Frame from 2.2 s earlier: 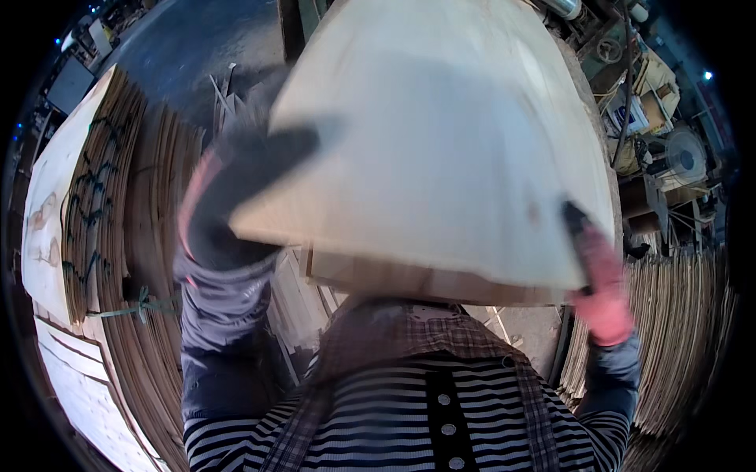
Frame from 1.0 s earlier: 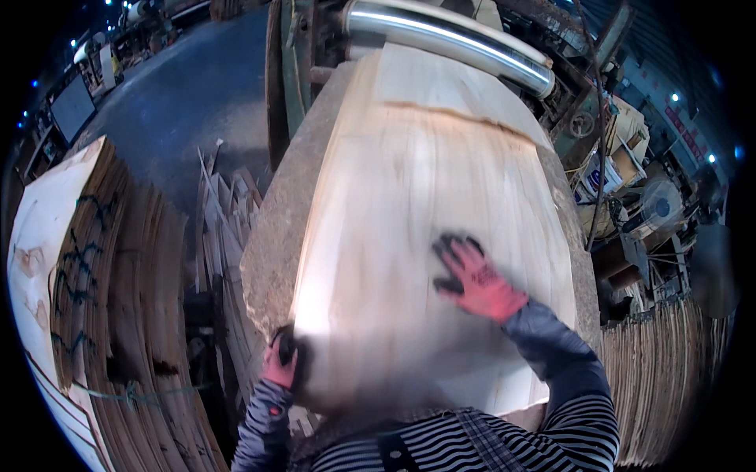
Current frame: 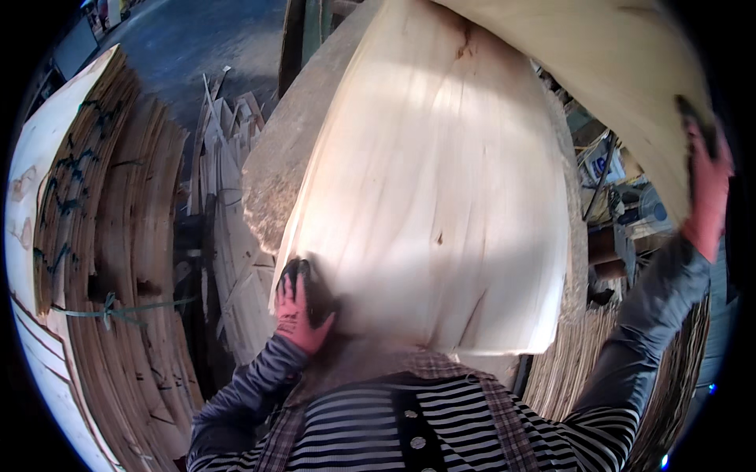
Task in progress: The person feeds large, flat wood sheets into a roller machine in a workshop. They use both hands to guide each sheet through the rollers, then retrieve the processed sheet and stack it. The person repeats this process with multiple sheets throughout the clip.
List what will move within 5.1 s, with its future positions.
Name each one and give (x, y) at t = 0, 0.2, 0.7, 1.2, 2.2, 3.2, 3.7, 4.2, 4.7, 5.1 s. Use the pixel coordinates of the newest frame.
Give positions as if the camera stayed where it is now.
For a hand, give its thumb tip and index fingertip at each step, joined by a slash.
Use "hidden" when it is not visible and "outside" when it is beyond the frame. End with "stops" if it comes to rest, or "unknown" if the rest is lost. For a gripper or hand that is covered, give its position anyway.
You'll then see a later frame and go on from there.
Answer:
pale wood veneer sheet: (597, 65) (463, 27) (494, 30) hidden hidden hidden hidden hidden hidden hidden
pale wood veneer sheet: (435, 171) (435, 171) (435, 171) (460, 153) (580, 104) hidden hidden hidden hidden hidden
wood veneer sheet with brown streaks: hidden hidden hidden hidden (429, 196) (431, 212) (609, 123) (527, 58) (535, 38) hidden
pale wood veneer sheet: hidden hidden hidden hidden hidden hidden (445, 178) (445, 178) (445, 178) (455, 193)
left hand: (333, 313)/(301, 267) (318, 302)/(285, 263) (311, 307)/(299, 266) (284, 270)/(280, 239) (312, 310)/(291, 267) (307, 269)/(311, 231) (293, 284)/(277, 248) (294, 287)/(274, 255) (272, 259)/(268, 238) (280, 212)/(301, 175)
right hand: (700, 119)/(706, 114) (552, 98)/(559, 82) (465, 234)/(474, 185) (463, 352)/(471, 303) (616, 103)/(624, 88) (458, 359)/(467, 319) (676, 235)/(695, 208) (498, 102)/(504, 87) (434, 330)/(435, 281) (494, 369)/(520, 317)

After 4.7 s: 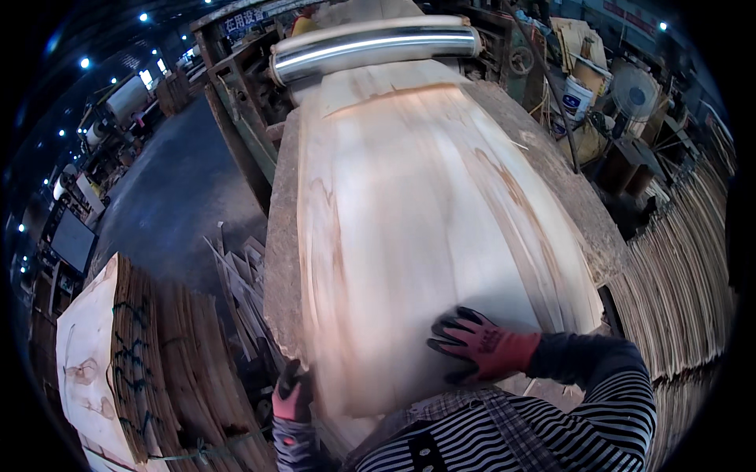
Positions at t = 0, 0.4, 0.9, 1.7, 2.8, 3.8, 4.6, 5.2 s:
pale wood veneer sheet: (419, 206) (402, 267) (372, 162) (371, 128) hidden hidden hidden hidden
pale wood veneer sheet: hidden hidden (376, 282) (376, 282) (382, 286) (378, 89) hidden hidden
pale wood veneer sheet: hidden hidden hidden hidden (427, 385) (427, 385) (337, 252) (397, 108)
left hand: (306, 377)/(299, 363) (273, 353)/(274, 326) (328, 393)/(308, 369) (328, 381)/(324, 370) (309, 373)/(318, 368) (335, 378)/(337, 379) (304, 362)/(317, 349) (352, 402)/(313, 382)
right hand: (457, 377)/(437, 338) (507, 392)/(497, 343) (491, 156)/(476, 128) (426, 282)/(409, 249) (517, 338)/(519, 289) (427, 288)/(416, 249) (547, 294)/(544, 236) (423, 166)/(426, 145)

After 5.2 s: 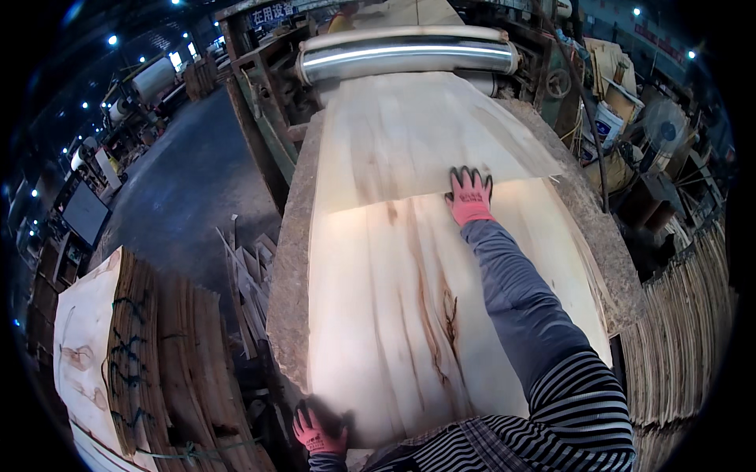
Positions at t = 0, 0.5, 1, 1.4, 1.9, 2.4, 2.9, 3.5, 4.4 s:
pale wood veneer sheet: (419, 132) (390, 129) hidden hidden hidden hidden hidden hidden hidden
wood veneer sheet with brown streaks: (425, 277) (425, 277) (387, 356) (365, 317) (406, 149) (373, 111) hidden hidden hidden
wood veneer sheet with brown streaks: hidden hidden hidden hidden (399, 290) (399, 290) (379, 362) (395, 178) (361, 197)
knotty wood veneer sheet: hidden hidden hidden hidden hidden hidden (287, 377) (287, 377) (325, 401)
left hand: (345, 429)/(307, 408) (327, 415)/(305, 397) (275, 421)/(263, 398) (211, 353)/(228, 326) (309, 384)/(312, 368) (340, 423)/(321, 400) outside/(386, 450) (329, 412)/(297, 392) (328, 451)/(327, 434)
right hand: (442, 194)/(447, 171) (480, 395)/(480, 354) (480, 436)/(483, 398) (470, 424)/(462, 397) (458, 205)/(448, 181) (444, 363)/(438, 321) (559, 421)/(571, 403) (463, 273)/(453, 246) (482, 431)/(479, 396)

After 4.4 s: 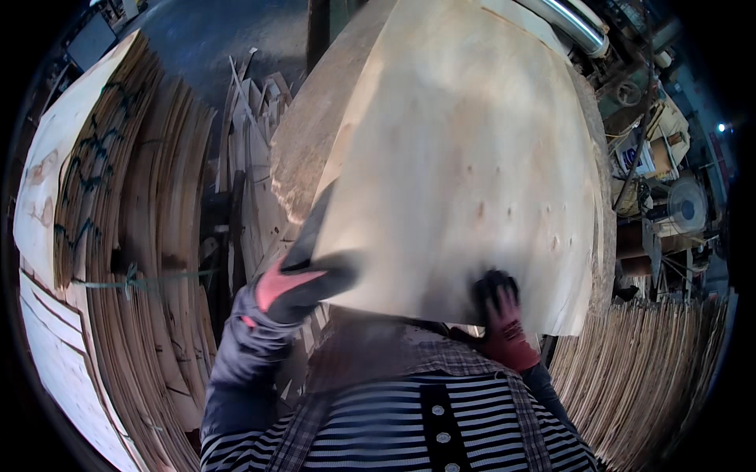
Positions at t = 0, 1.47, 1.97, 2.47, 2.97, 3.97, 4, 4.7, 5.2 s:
knotty wood veneer sheet: (467, 159) outside hidden hidden hidden hidden hidden hidden hidden
knotty wood veneer sheet: hidden (482, 111) (497, 165) (489, 112) (504, 49) hidden hidden hidden hidden
left hand: (325, 290)/(337, 263) (295, 250)/(285, 229) (376, 347)/(390, 277) (309, 229)/(317, 206) (324, 254)/(303, 219) (353, 322)/(373, 261) (339, 313)/(362, 258) (322, 222)/(312, 206) (327, 216)/(314, 191)
right hand: (468, 329)/(484, 286) (455, 198)/(464, 158) (513, 333)/(535, 313) (526, 291)/(546, 254) (507, 108)/(516, 89) (495, 368)/(518, 336) (491, 371)/(514, 338) (452, 295)/(458, 269) (456, 281)/(471, 250)

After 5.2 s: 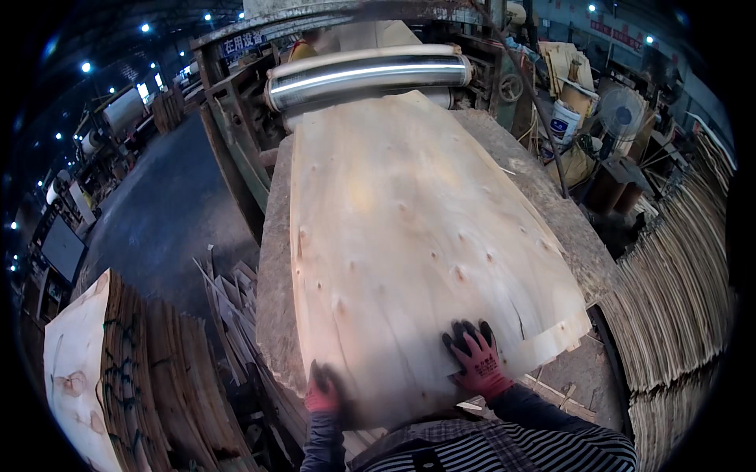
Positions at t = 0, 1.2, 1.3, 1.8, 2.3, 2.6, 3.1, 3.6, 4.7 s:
left hand: (328, 380)/(309, 366) (335, 394)/(318, 376) stops
right hand: (454, 376)/(450, 348) (461, 383)/(462, 367) stops

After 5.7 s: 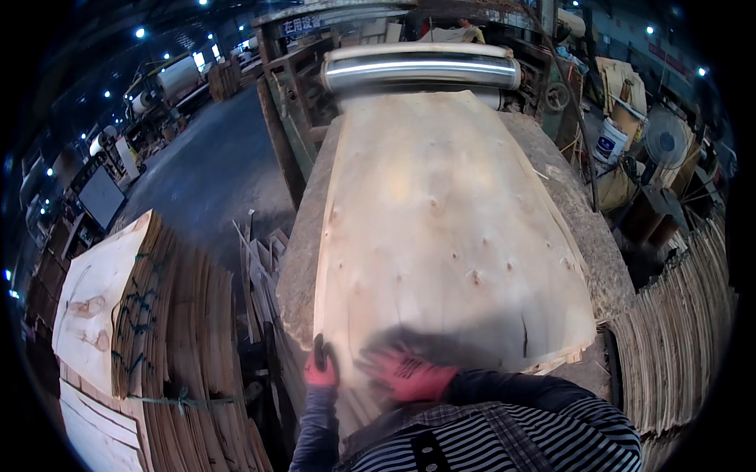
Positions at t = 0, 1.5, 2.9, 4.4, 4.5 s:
left hand: (325, 352)/(318, 339) (311, 362)/(308, 351) (313, 368)/(305, 353) (321, 365)/(311, 350) (322, 364)/(311, 349)
right hand: (378, 388)/(367, 362) (375, 391)/(360, 373) (376, 390)/(360, 379) (384, 376)/(372, 364) (385, 376)/(372, 366)

